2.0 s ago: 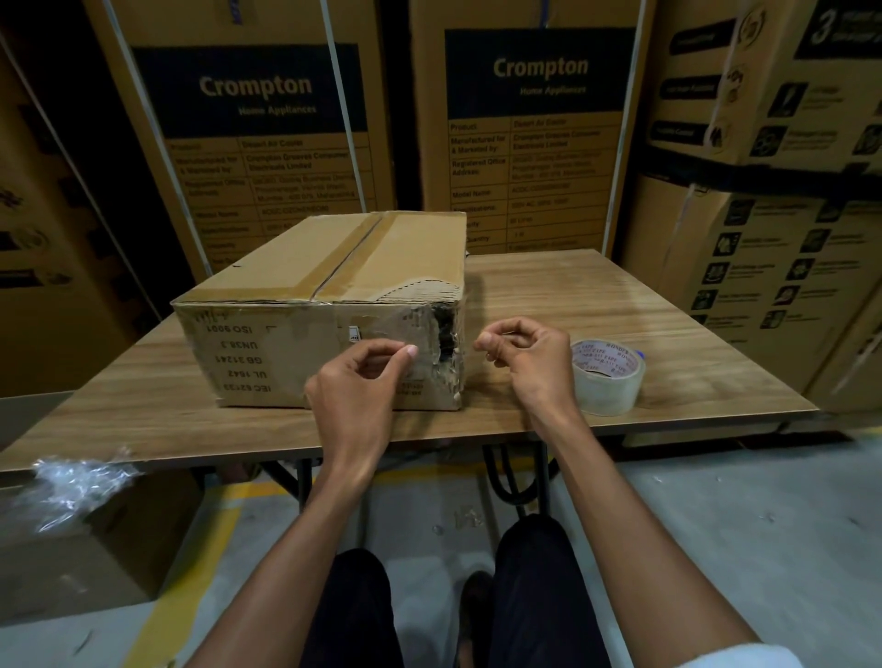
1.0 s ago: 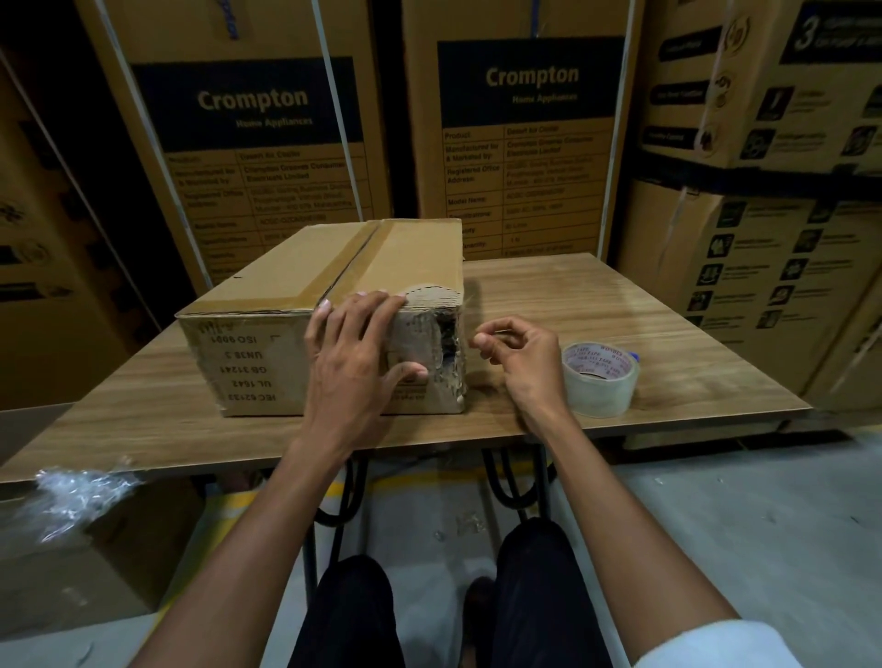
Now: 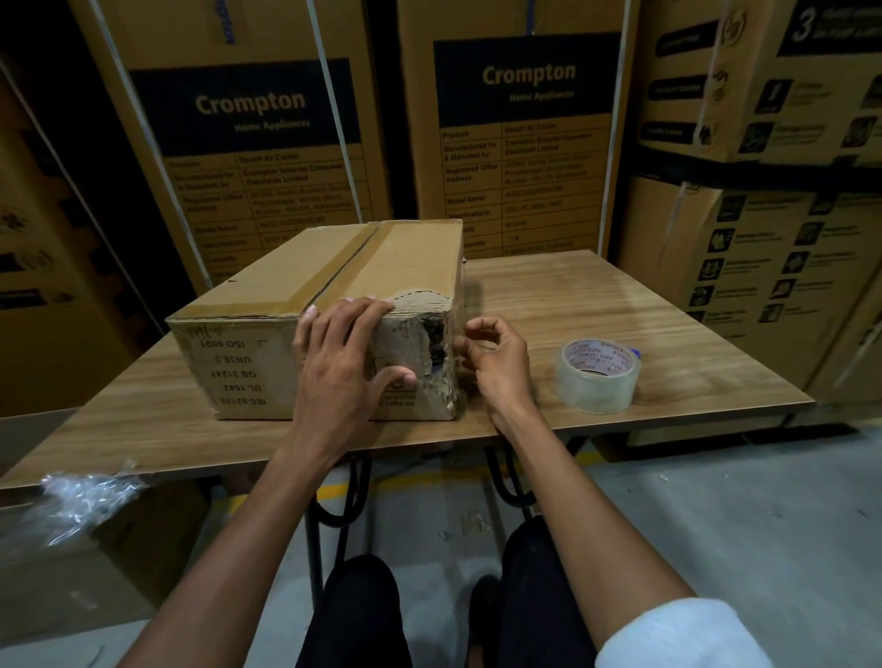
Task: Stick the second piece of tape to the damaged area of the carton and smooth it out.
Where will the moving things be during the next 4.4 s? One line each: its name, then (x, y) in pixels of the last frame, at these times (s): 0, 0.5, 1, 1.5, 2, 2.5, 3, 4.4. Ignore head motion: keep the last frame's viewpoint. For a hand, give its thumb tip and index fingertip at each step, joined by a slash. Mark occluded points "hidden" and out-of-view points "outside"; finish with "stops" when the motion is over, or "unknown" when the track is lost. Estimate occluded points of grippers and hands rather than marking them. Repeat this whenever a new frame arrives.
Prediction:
small brown carton with a torn corner: (332, 315) (335, 315) (325, 318) (322, 318) stops
strip of clear tape: (430, 353) (439, 357) (399, 365) (402, 367) (405, 368) (404, 367) stops
left hand: (416, 367)/(379, 300) (449, 337)/(431, 293) (400, 332)/(397, 309) (397, 326)/(399, 310) (397, 326)/(399, 308) (397, 327)/(399, 308) (395, 320)/(396, 305) (417, 411)/(360, 352)
right hand: (460, 346)/(462, 329) (443, 410)/(467, 323) (390, 412)/(434, 311) (380, 418)/(436, 323) (392, 434)/(439, 333) (380, 442)/(432, 342) (390, 405)/(429, 320) (422, 336)/(401, 307)

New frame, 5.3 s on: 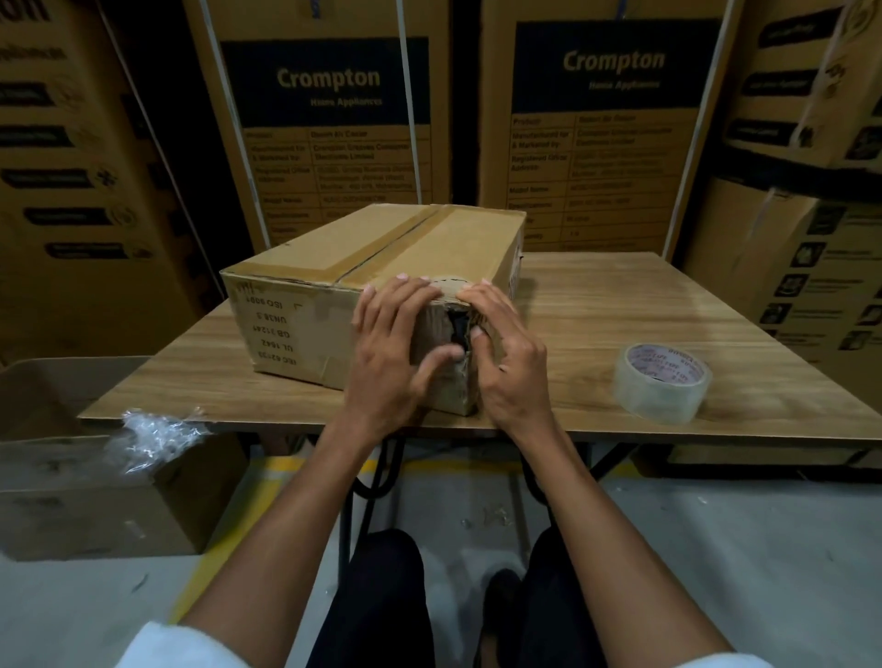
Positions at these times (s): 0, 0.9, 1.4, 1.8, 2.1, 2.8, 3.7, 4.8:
left hand: (451, 332)/(429, 287) (467, 443)/(436, 380) (474, 439)/(450, 375) (457, 306)/(442, 288) (442, 296)/(445, 283) (441, 331)/(436, 288) (448, 365)/(436, 286) (418, 333)/(412, 273)
right hand: (482, 330)/(467, 289) (491, 348)/(469, 288) (482, 352)/(467, 291) (478, 303)/(471, 291) (491, 303)/(471, 287) (445, 385)/(496, 303) (451, 354)/(461, 291) (431, 316)/(442, 281)

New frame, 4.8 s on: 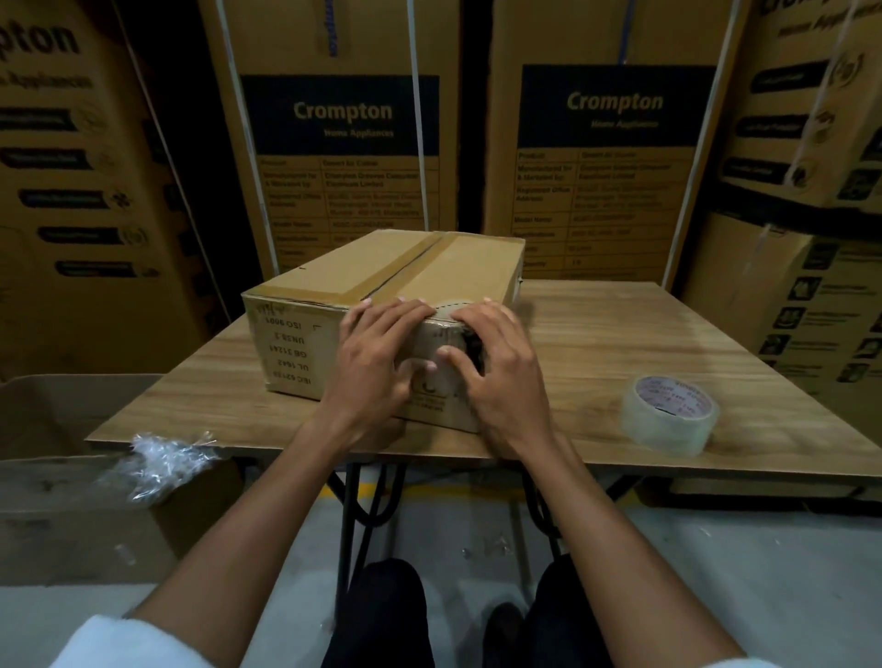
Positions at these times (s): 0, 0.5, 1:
small brown carton with a torn corner: (391, 321) (452, 323) (457, 321)
left hand: (430, 362)/(426, 304) (517, 361)/(534, 295) (479, 346)/(461, 296)
right hand: (444, 347)/(455, 313) (562, 339)/(571, 302) (552, 331)/(564, 312)

